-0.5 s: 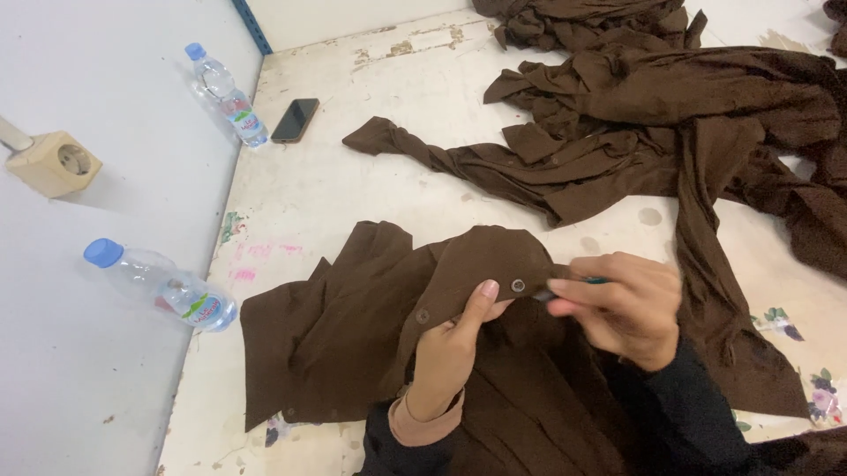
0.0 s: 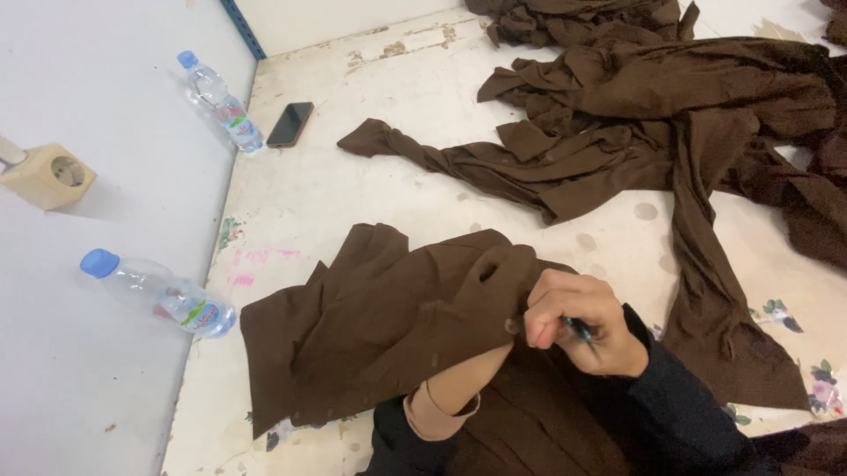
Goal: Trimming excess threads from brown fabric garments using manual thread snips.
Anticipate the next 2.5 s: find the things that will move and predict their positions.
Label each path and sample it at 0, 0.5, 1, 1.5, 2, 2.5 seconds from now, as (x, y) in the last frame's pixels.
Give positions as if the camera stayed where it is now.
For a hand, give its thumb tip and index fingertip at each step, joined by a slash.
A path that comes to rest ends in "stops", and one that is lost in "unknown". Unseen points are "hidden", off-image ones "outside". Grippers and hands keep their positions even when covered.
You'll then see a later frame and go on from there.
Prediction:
teal and black thread snips: (580, 329) (553, 301) (537, 283) (532, 282) (574, 284) (527, 288)
left hand: (550, 340)/(551, 272) (469, 271)/(448, 320) (480, 289)/(455, 339) (487, 291)/(460, 343) (399, 256)/(428, 242) (453, 277)/(483, 250)
right hand: (532, 313)/(523, 337) (529, 284)/(520, 292) (517, 298)/(529, 272) (517, 291)/(521, 280) (542, 257)/(545, 252) (513, 294)/(521, 264)

